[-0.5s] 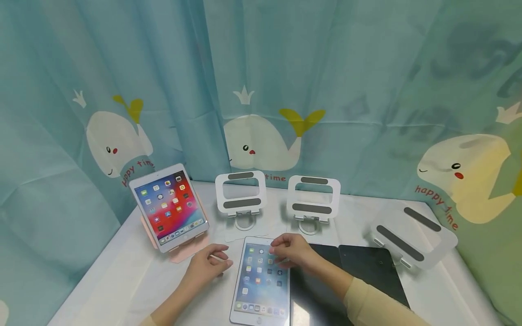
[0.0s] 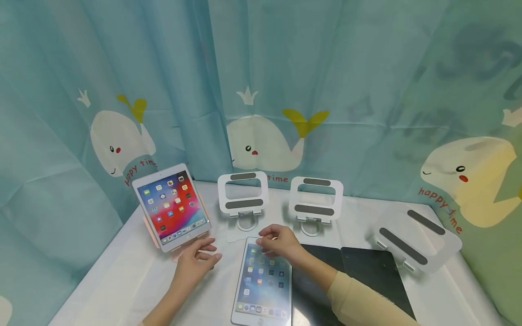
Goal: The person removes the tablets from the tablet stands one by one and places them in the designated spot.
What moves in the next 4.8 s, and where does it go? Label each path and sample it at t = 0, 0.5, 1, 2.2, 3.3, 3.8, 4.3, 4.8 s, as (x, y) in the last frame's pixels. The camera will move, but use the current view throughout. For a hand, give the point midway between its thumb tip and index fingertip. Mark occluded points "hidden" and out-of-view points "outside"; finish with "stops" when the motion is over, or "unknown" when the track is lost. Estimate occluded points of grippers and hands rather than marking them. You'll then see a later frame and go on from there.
white tablet with red and blue screen: (171, 207) (171, 207) (171, 207) (171, 207) (172, 207) (171, 213) (174, 213) (184, 224)
left hand: (217, 248) (204, 242) (176, 231) (150, 223) (152, 225) (151, 231) (152, 232) (156, 237)
right hand: (258, 240) (239, 230) (227, 214) (204, 210) (198, 208) (201, 210) (206, 214) (213, 229)

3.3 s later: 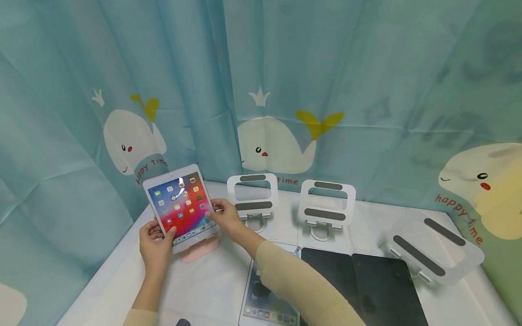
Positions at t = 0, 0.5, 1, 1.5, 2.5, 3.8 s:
white tablet with red and blue screen: (182, 207) (181, 213) (184, 213) (193, 225) (214, 271) (219, 278)
left hand: (162, 224) (161, 230) (162, 231) (166, 237) (188, 275) (197, 278)
right hand: (208, 209) (210, 211) (215, 215) (222, 231) (240, 282) (241, 289)

